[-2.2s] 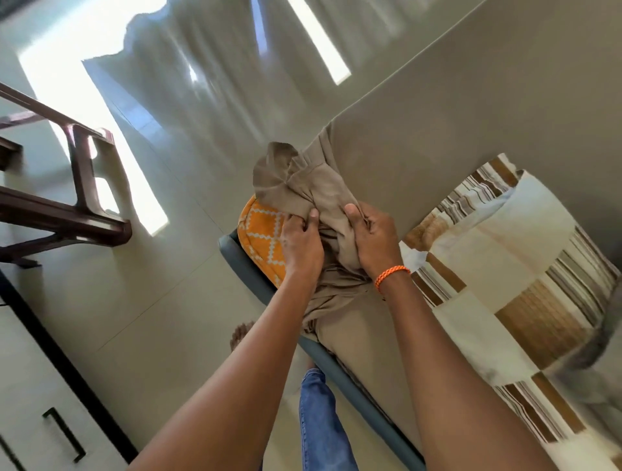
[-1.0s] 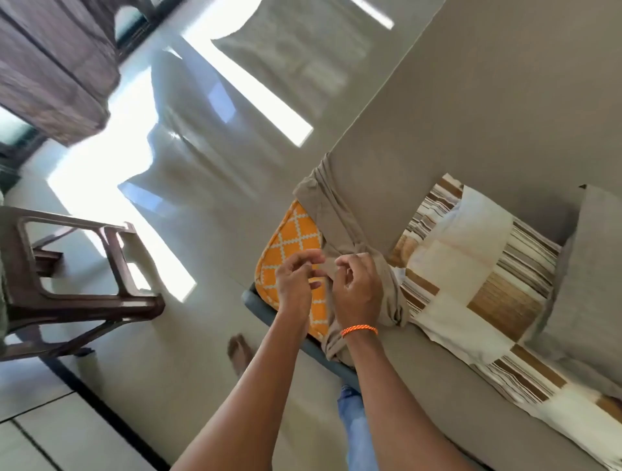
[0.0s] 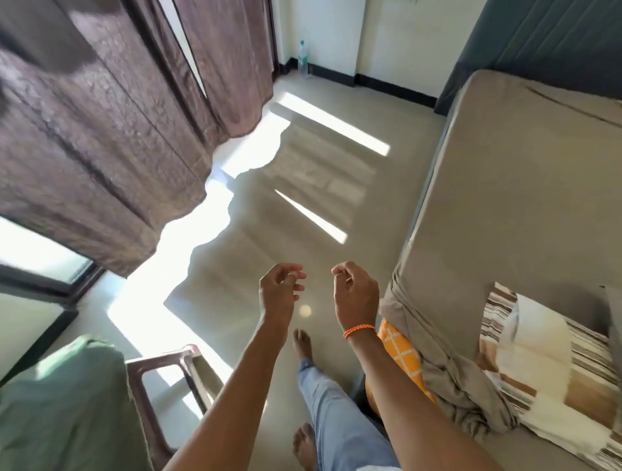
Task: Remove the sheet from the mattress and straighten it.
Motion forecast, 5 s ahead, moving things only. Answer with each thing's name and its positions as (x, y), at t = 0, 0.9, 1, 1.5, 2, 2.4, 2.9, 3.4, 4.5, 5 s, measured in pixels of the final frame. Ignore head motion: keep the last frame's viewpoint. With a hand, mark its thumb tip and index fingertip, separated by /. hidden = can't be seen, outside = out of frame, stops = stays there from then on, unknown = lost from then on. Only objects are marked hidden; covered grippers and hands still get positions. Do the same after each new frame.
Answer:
taupe bed sheet: (525, 223) (525, 223) (525, 223) (525, 223) (525, 223) (525, 223) (528, 86) (527, 88) (542, 93) (541, 82)
left hand: (292, 279)/(302, 270) (413, 76)/(424, 72) (420, 60)/(430, 55) (458, 14)/(467, 11) (484, 19)/(490, 23) (481, 59)/(488, 57) (477, 73)/(470, 74) (474, 70)/(471, 74) (474, 83)/(474, 78) (491, 66)/(486, 70)
right hand: (343, 276)/(334, 274) (435, 78)/(427, 74) (442, 67)/(435, 62) (471, 32)/(466, 24) (488, 39)/(484, 34) (487, 60)/(482, 63) (480, 72)/(488, 76) (481, 76)/(482, 75) (479, 80)/(480, 77) (498, 73)/(496, 70)

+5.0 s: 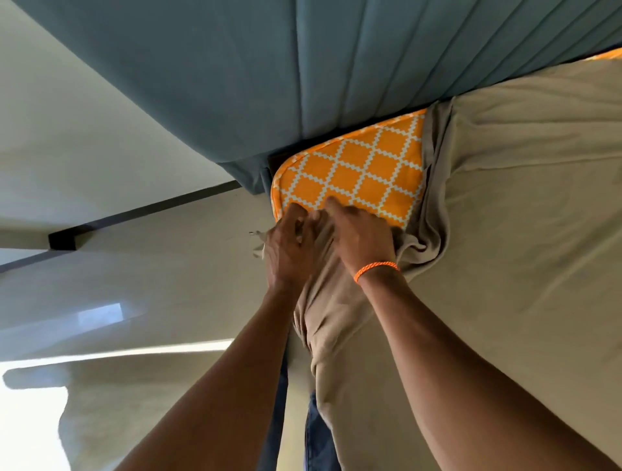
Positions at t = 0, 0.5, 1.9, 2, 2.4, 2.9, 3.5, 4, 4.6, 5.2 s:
taupe bed sheet: (505, 262) (553, 276) outside outside stops
left hand: (309, 212)/(304, 228) (373, 208)/(370, 220) (394, 378)/(415, 384) (393, 406)/(413, 411) outside unknown
right hand: (342, 217)/(330, 203) (478, 204)/(473, 192) (445, 379)/(423, 381) (439, 424)/(411, 421) outside unknown

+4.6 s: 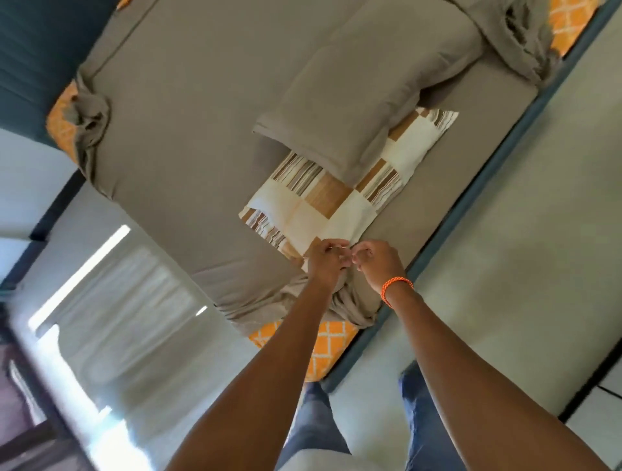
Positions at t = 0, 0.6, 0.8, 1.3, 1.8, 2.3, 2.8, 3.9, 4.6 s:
taupe bed sheet: (224, 107) (224, 107) (224, 107) (224, 107) (224, 107) (224, 107) (224, 107) (224, 107) outside
left hand: (335, 257)/(345, 250) (410, 151)/(420, 140) (443, 85)/(450, 75) outside outside outside outside outside outside
right hand: (361, 254)/(352, 259) (434, 118)/(431, 126) (467, 52)/(461, 62) outside outside outside outside outside outside

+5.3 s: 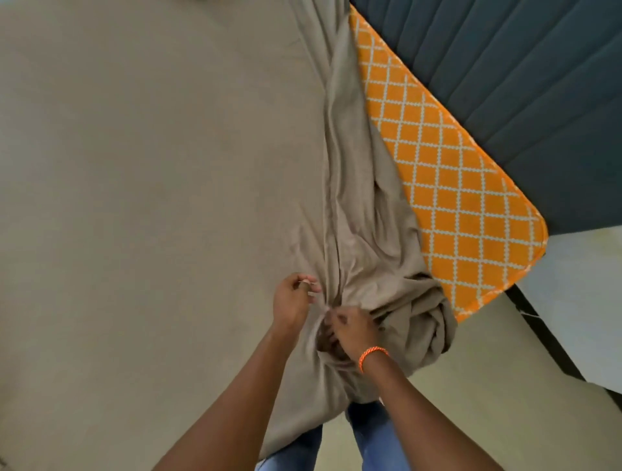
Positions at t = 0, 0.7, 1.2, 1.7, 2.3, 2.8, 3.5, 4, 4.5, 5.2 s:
taupe bed sheet: (204, 233) (222, 189) (219, 177) (189, 172) (145, 181) (131, 220) (127, 263) (114, 273) (109, 284) (91, 337)
left hand: (302, 285)/(315, 284) (318, 219)/(310, 208) (309, 201)/(306, 197) (273, 148)/(249, 140) (294, 224)/(299, 204) (264, 223)/(269, 223) (144, 254)/(135, 249) (148, 241)/(165, 252) (177, 267)/(183, 271) (146, 374)/(161, 373)
right hand: (325, 310)/(328, 327) (323, 131)/(340, 118) (334, 140)/(329, 129) (310, 250)/(311, 256) (229, 126)/(250, 100) (208, 163)/(197, 164) (269, 283)/(264, 281) (95, 219)/(107, 199) (127, 259)/(139, 257) (147, 347)/(161, 345)

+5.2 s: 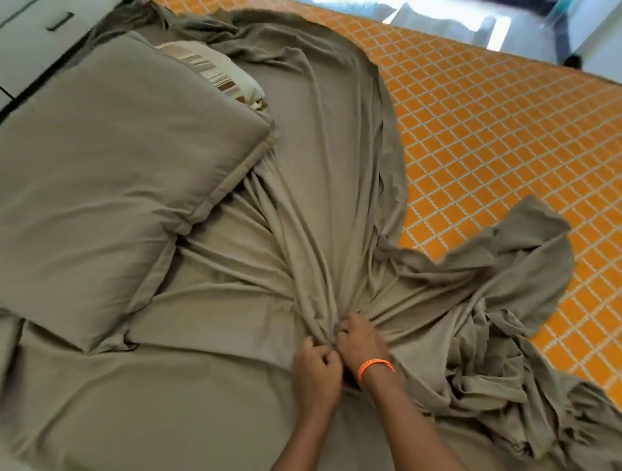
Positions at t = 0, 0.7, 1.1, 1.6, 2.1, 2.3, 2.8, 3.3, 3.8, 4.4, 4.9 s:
taupe bed sheet: (311, 282) (280, 327) (285, 310) (280, 302) (261, 275) (271, 296) (267, 329) (264, 304) (220, 288) (176, 289) (206, 268)
plain taupe pillow: (117, 185) (117, 185) (117, 185) (117, 185) (117, 185) (117, 185) (117, 185) (117, 185) (117, 185) (117, 185) (105, 189)
left hand: (331, 358)/(333, 368) (273, 358)/(275, 362) (274, 352)/(265, 365) (282, 349)/(277, 369) (327, 226)/(338, 222) (358, 273)/(367, 263) (421, 389)/(401, 405) (311, 227)/(321, 212) (212, 187)/(212, 193) (163, 188)/(165, 198) (51, 131)/(48, 121)
right hand: (342, 334)/(344, 341) (278, 349)/(277, 345) (303, 294)/(298, 300) (335, 268)/(330, 250) (322, 245)/(315, 248) (393, 257)/(391, 263) (488, 401)/(541, 419) (333, 221)/(340, 211) (223, 167)/(234, 161) (209, 160)/(197, 161) (152, 173)/(174, 171)

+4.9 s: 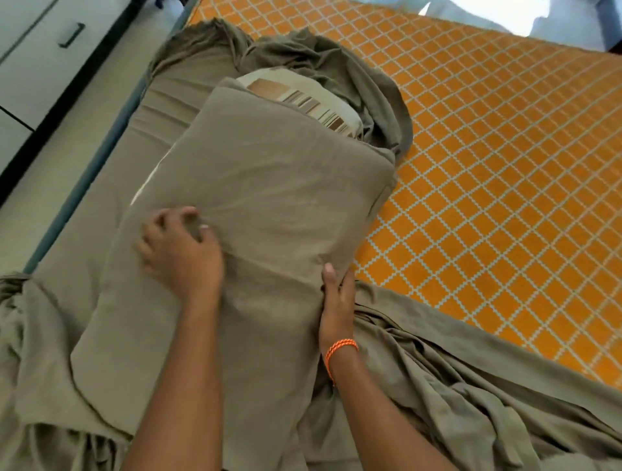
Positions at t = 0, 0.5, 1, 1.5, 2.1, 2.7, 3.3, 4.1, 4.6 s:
taupe bed sheet: (389, 359) (389, 359) (389, 359) (389, 359) (389, 359) (389, 359) (389, 359) (255, 261) (214, 254)
plain taupe pillow: (243, 272) (259, 262) (445, 181) (477, 249) stops
cream and brown patterned pillow: (301, 99) (301, 99) (301, 99) (301, 99) (249, 175) (235, 152) (430, 122) (517, 211) (517, 211)
left hand: (205, 226)/(196, 212) (200, 198)/(187, 232) (543, 91)/(518, 95) (446, 220)/(451, 207) (219, 208)/(191, 242) (170, 174)/(159, 181) (380, 149)/(370, 156) (316, 254)/(307, 232) (261, 279)/(262, 289)
right hand: (328, 264)/(340, 253) (350, 267)/(367, 245) (544, 272)/(570, 268) (476, 303)/(495, 300) (278, 195)/(299, 195) (270, 102)/(276, 128) (570, 153)/(553, 159) (337, 274)/(328, 267) (276, 239)/(271, 236)

